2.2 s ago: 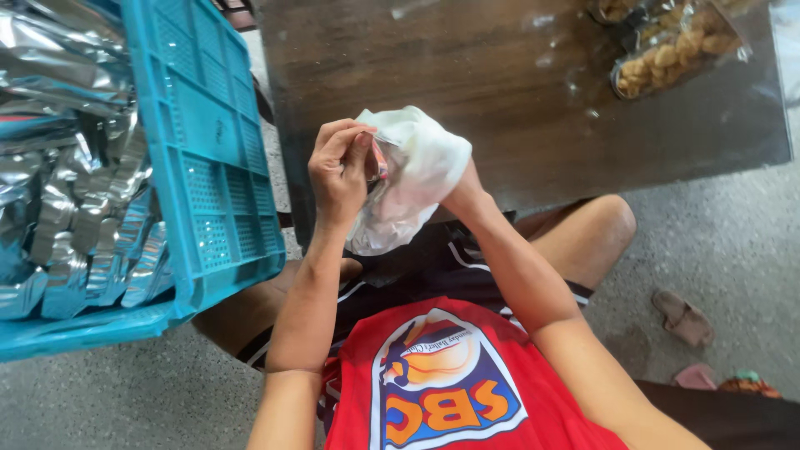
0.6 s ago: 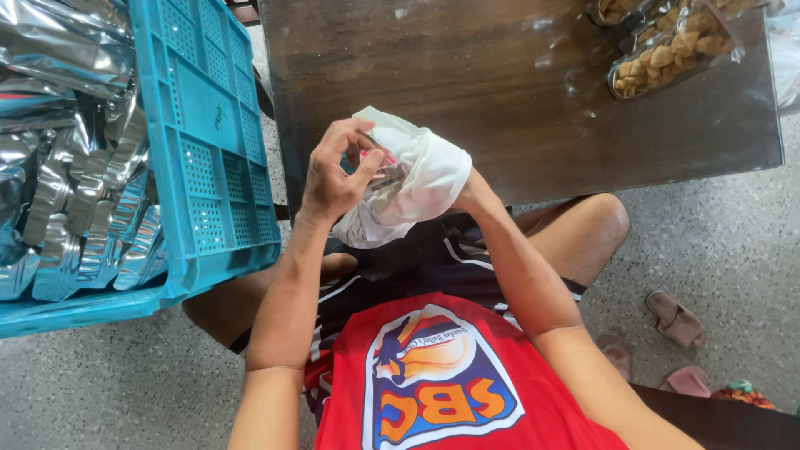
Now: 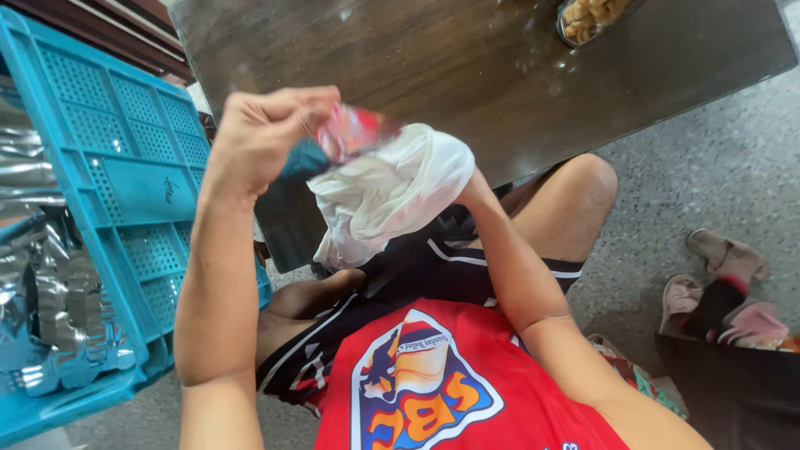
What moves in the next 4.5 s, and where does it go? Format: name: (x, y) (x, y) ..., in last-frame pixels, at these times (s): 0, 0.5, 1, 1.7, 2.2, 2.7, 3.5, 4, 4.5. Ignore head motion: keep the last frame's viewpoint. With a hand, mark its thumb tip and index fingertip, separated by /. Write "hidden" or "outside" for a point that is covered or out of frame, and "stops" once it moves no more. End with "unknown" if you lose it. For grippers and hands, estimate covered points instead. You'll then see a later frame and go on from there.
white cloth: (394, 190) (408, 180) (374, 160) (364, 173) (306, 182) (219, 238) (319, 140) (332, 165) (345, 178)
foil snack pouch with red label: (340, 140) (485, 70) (578, 22) (667, 15) stops
foil snack pouch with red label: hidden hidden hidden hidden hidden hidden (227, 189) (285, 179) (283, 193)
left hand: (324, 113)/(327, 110) (501, 7)/(498, 26) outside/(655, 16) (610, 24)/(601, 37) (248, 236)/(243, 208) unknown
right hand: (405, 181)/(402, 148) (423, 181)/(425, 140) (446, 162)/(448, 138) (445, 129)/(434, 106) (283, 176)/(280, 176) (229, 241)/(199, 212) (312, 191)/(303, 160) (312, 201)/(299, 162) (329, 202)/(320, 159)

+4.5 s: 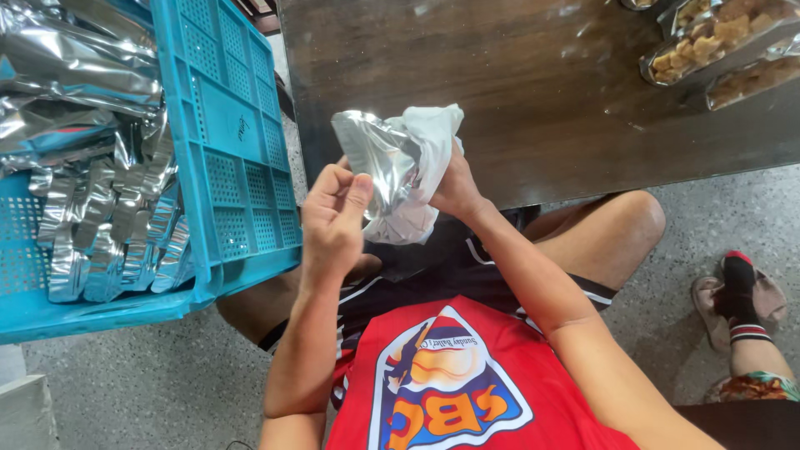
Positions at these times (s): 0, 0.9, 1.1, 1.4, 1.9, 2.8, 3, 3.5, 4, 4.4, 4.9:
white cloth: (422, 162) (421, 192) (419, 171) (459, 156) (444, 166) (413, 184) (411, 181) (414, 181) (414, 179) (410, 184) (421, 184)
foil snack pouch with red label: (379, 160) (334, 139) (330, 138) (362, 164) (389, 204) (387, 162) (385, 167) (385, 171) (378, 176) (376, 178) (387, 173)
left hand: (362, 176)/(364, 182) (304, 141)/(312, 120) (303, 145)/(312, 122) (367, 162)/(359, 129) (409, 167)/(423, 160) (380, 139)/(378, 135) (383, 137)/(380, 135) (392, 147)/(387, 146) (392, 158)/(391, 154) (387, 160)/(383, 160) (390, 155)/(379, 140)
right hand: (399, 182)/(405, 137) (405, 185)/(407, 163) (402, 177)/(401, 154) (460, 150)/(458, 111) (451, 176)/(435, 143) (412, 167)/(415, 156) (416, 163)/(412, 153) (420, 178)/(413, 165) (406, 167)/(406, 150) (403, 172)/(404, 155) (417, 173)/(416, 160)

